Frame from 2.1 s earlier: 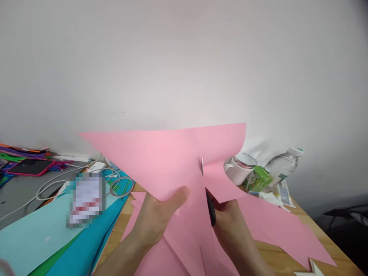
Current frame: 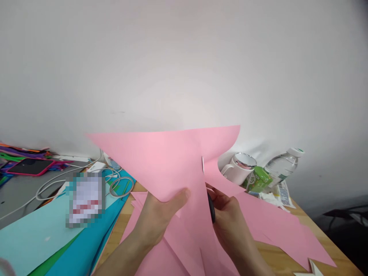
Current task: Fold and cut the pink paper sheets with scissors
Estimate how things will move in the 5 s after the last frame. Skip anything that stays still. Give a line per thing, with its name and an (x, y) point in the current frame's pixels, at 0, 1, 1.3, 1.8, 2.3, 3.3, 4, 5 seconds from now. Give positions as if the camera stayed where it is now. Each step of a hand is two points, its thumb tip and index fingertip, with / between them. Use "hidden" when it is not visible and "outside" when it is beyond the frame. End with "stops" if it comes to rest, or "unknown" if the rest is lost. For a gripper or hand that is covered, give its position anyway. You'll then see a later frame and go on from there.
black-handled scissors: (209, 194) (213, 192) (213, 192) (214, 192) (214, 191) (211, 200) (234, 193) (202, 214)
pink triangular paper sheet: (168, 166) (173, 169) (172, 169) (175, 170) (175, 170) (162, 166) (162, 187) hidden
left hand: (190, 187)/(183, 165) (196, 192)/(190, 168) (196, 191)/(187, 165) (198, 192)/(189, 167) (197, 192)/(188, 166) (169, 171)/(160, 151) (167, 194)/(170, 183) (153, 162)/(145, 150)
right hand: (195, 203)/(194, 199) (197, 203)/(197, 180) (197, 204)/(197, 179) (198, 203)/(200, 175) (198, 203)/(202, 178) (192, 201)/(201, 190) (214, 196)/(214, 183) (184, 232)/(184, 213)

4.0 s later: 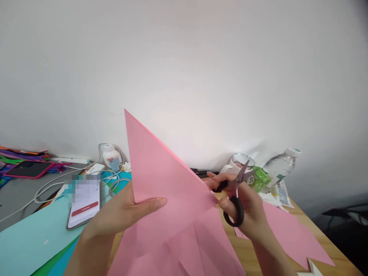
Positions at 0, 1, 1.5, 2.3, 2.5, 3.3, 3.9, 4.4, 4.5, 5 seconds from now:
black-handled scissors: (234, 193) (203, 215) (215, 210) (218, 203) (218, 203) (219, 203) (218, 201) (216, 198) (215, 197) (218, 195)
pink triangular paper sheet: hidden (151, 163) (172, 173) (177, 179) (177, 178) (178, 180) (178, 179) (178, 179) (178, 179) (180, 181)
left hand: (168, 195)/(171, 184) (154, 163)/(146, 151) (176, 176)/(170, 163) (179, 180)/(160, 163) (182, 181)/(162, 164) (181, 179)/(162, 164) (182, 180)/(164, 163) (183, 181)/(167, 164) (184, 181)/(167, 163) (184, 181)/(169, 162)
right hand: (215, 197)/(215, 184) (185, 233)/(186, 214) (190, 218)/(196, 206) (196, 211)/(194, 195) (197, 212)/(196, 199) (197, 211)/(200, 206) (198, 210)/(195, 197) (199, 205)/(196, 197) (200, 205)/(195, 193) (207, 206)/(198, 184)

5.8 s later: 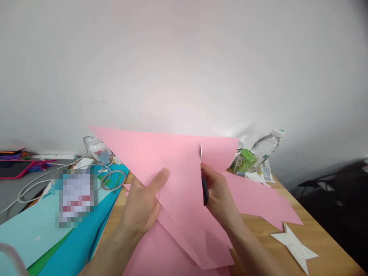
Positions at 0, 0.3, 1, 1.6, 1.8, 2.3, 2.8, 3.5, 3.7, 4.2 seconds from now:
black-handled scissors: (204, 178) (203, 177) (207, 177) (207, 177) (207, 177) (210, 176) stops
pink triangular paper sheet: (167, 169) (167, 168) (170, 171) (169, 171) (170, 171) (172, 173) stops
right hand: (196, 191)/(185, 172) (196, 190)/(185, 173) (197, 185)/(189, 169) (196, 184)/(188, 169) (195, 184)/(189, 171) (197, 184)/(191, 169) stops

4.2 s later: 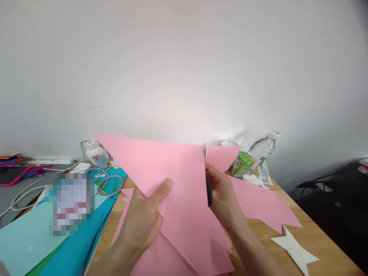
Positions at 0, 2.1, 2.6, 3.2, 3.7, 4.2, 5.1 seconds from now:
black-handled scissors: (208, 179) (219, 208) stops
pink triangular paper sheet: (171, 178) (142, 188) (142, 188) (142, 188) (143, 188) (147, 182) (135, 178)
pink paper strip: hidden (213, 249) (213, 249) (213, 249) (208, 257) (201, 253) (264, 186)

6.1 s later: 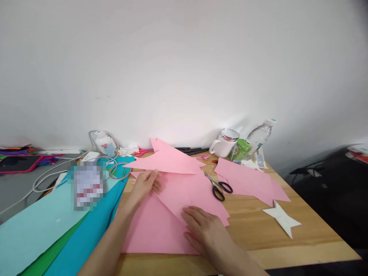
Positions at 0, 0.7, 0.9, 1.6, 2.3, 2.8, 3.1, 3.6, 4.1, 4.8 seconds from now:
black-handled scissors: (218, 186) (218, 186) (218, 186) (216, 187) (215, 188) (228, 186) (214, 200) (200, 186) (196, 187) (199, 174)
pink paper sheet with a slit: (187, 195) (179, 186) (175, 179) (191, 208) (159, 154) (156, 145) (160, 147) (162, 148) (160, 140) (169, 138)
left hand: (163, 171)/(163, 182) (146, 181)/(145, 186) (145, 183)/(156, 188) (174, 196)/(180, 200) (153, 161)/(155, 164) (155, 156)/(155, 156) (158, 155)/(160, 157) (167, 161)/(170, 169) (158, 152)/(155, 164) (160, 146)/(157, 154)
right hand: (192, 228)/(181, 219) (202, 201)/(195, 203) (212, 193)/(199, 190) (193, 165)/(196, 173) (221, 186)/(217, 185) (228, 186)/(222, 175) (200, 195)/(208, 193) (186, 176)/(196, 182) (184, 182)/(187, 179) (187, 164)/(193, 169)

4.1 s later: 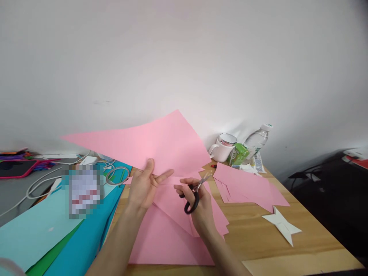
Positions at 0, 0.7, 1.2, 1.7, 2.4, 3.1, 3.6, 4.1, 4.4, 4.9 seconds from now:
black-handled scissors: (194, 193) (197, 180) (195, 181) (181, 195) (180, 195) (170, 188) (177, 181) stops
pink paper sheet with a slit: (158, 146) (168, 143) (173, 146) (171, 148) (171, 147) (165, 138) stops
left hand: (156, 158)/(153, 171) (158, 152)/(154, 160) (164, 154)/(155, 162) (159, 148)/(152, 162) (164, 153)/(151, 164) (164, 158)/(158, 157) (167, 159)/(163, 159) (169, 160)/(168, 161) stops
right hand: (182, 188)/(185, 185) (185, 170)/(191, 175) (181, 172)/(185, 174) (168, 198)/(172, 180) (168, 204)/(169, 184) (156, 191)/(159, 186) (162, 186)/(164, 182) (163, 188)/(167, 182) stops

